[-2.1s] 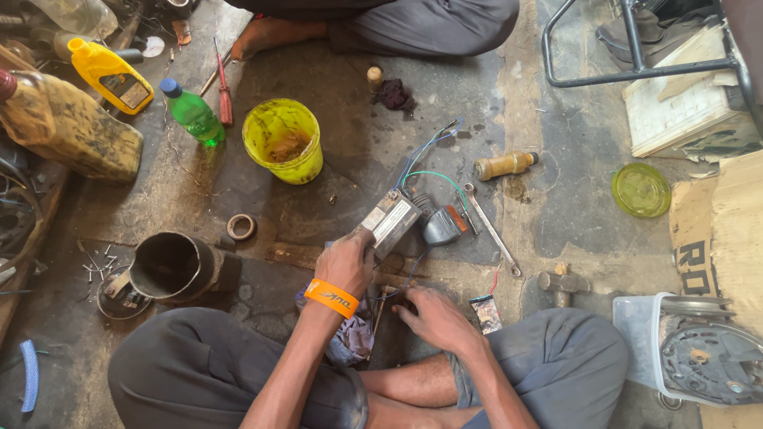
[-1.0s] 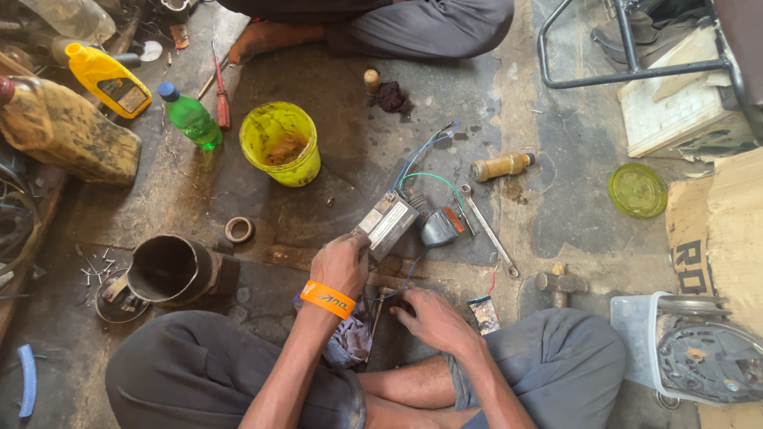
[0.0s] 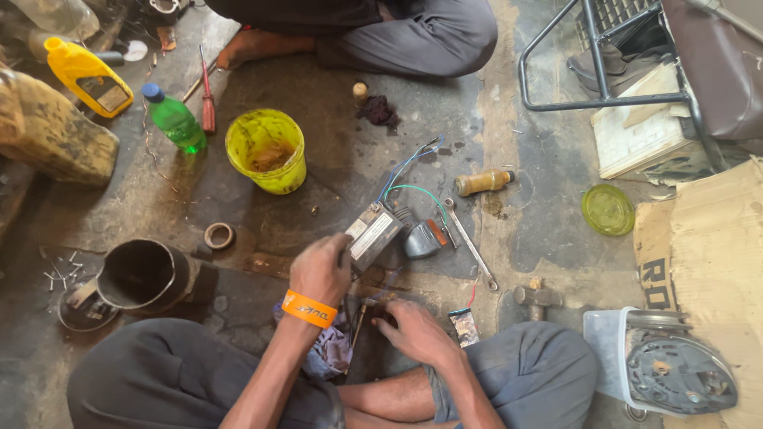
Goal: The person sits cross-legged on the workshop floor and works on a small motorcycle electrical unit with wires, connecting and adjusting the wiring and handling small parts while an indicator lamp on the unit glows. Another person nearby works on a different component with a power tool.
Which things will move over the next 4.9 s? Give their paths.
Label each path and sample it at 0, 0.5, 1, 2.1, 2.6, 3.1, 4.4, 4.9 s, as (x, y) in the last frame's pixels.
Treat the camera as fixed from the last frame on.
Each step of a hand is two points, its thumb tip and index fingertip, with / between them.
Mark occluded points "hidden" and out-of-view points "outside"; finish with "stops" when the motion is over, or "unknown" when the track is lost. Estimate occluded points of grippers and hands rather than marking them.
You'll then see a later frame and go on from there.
left hand: (346, 251)/(347, 240) (351, 249)/(349, 242) (348, 253)/(350, 238) (351, 250)/(351, 241) (354, 254)/(355, 240) (357, 255)/(357, 248) (360, 257)/(359, 253) (359, 263)/(359, 255)

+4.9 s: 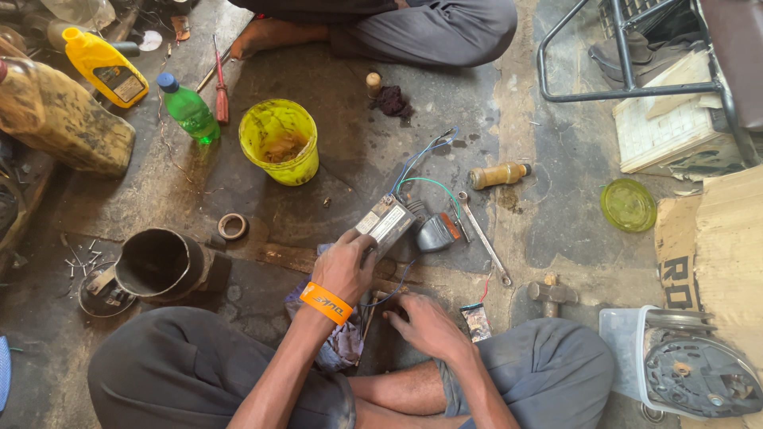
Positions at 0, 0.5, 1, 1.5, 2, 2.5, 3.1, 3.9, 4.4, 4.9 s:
left hand: (371, 254)/(372, 247) (362, 247)/(365, 236) (348, 238)/(344, 231) (349, 241)/(350, 237) (346, 248)/(358, 237) (345, 246)/(354, 235) (346, 243)/(351, 237) (350, 247)/(352, 237) (354, 242)/(352, 241) (352, 242)/(354, 233)
right hand: (387, 315)/(395, 309) (387, 316)/(396, 309) (389, 317)/(396, 306) (389, 317)/(399, 310) (390, 316)/(397, 308) (390, 317)/(397, 308) (390, 317)/(400, 310) (389, 316)/(398, 309) (389, 316)/(399, 310) (393, 310)/(391, 284)

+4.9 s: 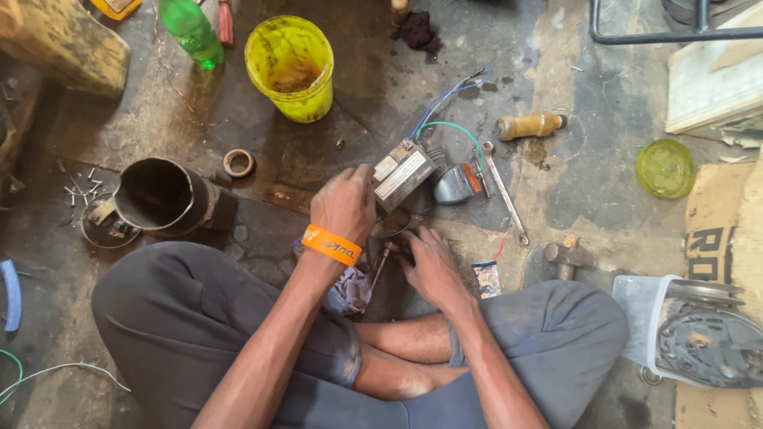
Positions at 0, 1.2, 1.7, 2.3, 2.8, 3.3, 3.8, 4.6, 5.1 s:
thin metal rod with threaded fitting: (380, 266) (430, 244) (424, 242) (421, 249) (421, 251) (423, 261) (423, 263) (423, 266) (425, 256)
loose blue test wire: (391, 235) (383, 234) (383, 234) (383, 234) (383, 234) (383, 234) (367, 240) (370, 242) (377, 230)
left hand: (366, 187)/(368, 177) (427, 248)/(435, 252) (417, 249)/(415, 241) (417, 256)/(418, 250) (410, 261)/(413, 259) (415, 270)/(412, 266) (408, 274)/(407, 268) (407, 280)/(406, 272) (413, 274)/(412, 272)
right hand: (402, 260)/(402, 234) (444, 222)/(433, 224) (431, 227)/(420, 228) (424, 238)/(417, 240) (426, 245)/(423, 243) (426, 258)/(425, 252) (415, 245)/(411, 230) (422, 242)/(421, 237) (448, 220)/(445, 220)

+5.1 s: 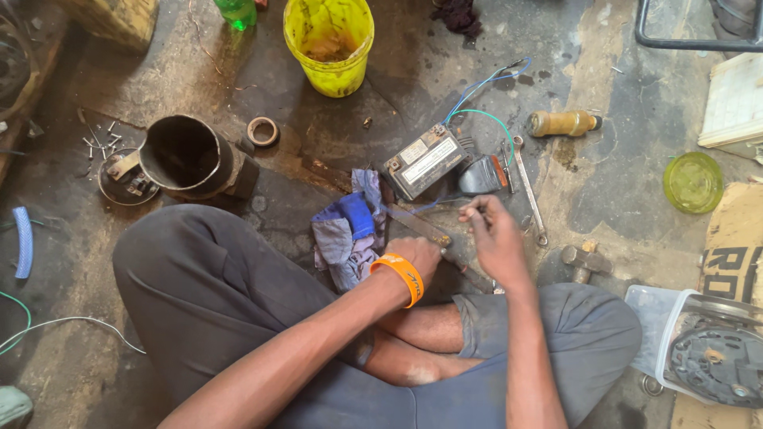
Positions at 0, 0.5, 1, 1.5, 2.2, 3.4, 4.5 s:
thin metal rod with threaded fitting: (442, 245) (416, 279) stops
loose blue test wire: (417, 211) (386, 205) (448, 205) (446, 217) (446, 223) (451, 227) (411, 213)
left hand: (425, 262)/(424, 261) (442, 226)/(444, 204) (448, 206)/(442, 202) (450, 206)/(448, 198) (452, 211)/(449, 206) (450, 215)/(448, 210) (448, 238)/(450, 229)
right hand: (470, 211)/(466, 211) (482, 211)/(482, 199) (448, 235)/(441, 227) (462, 227)/(455, 215) (458, 232)/(460, 223) (461, 233)/(463, 222) (464, 233)/(465, 223)

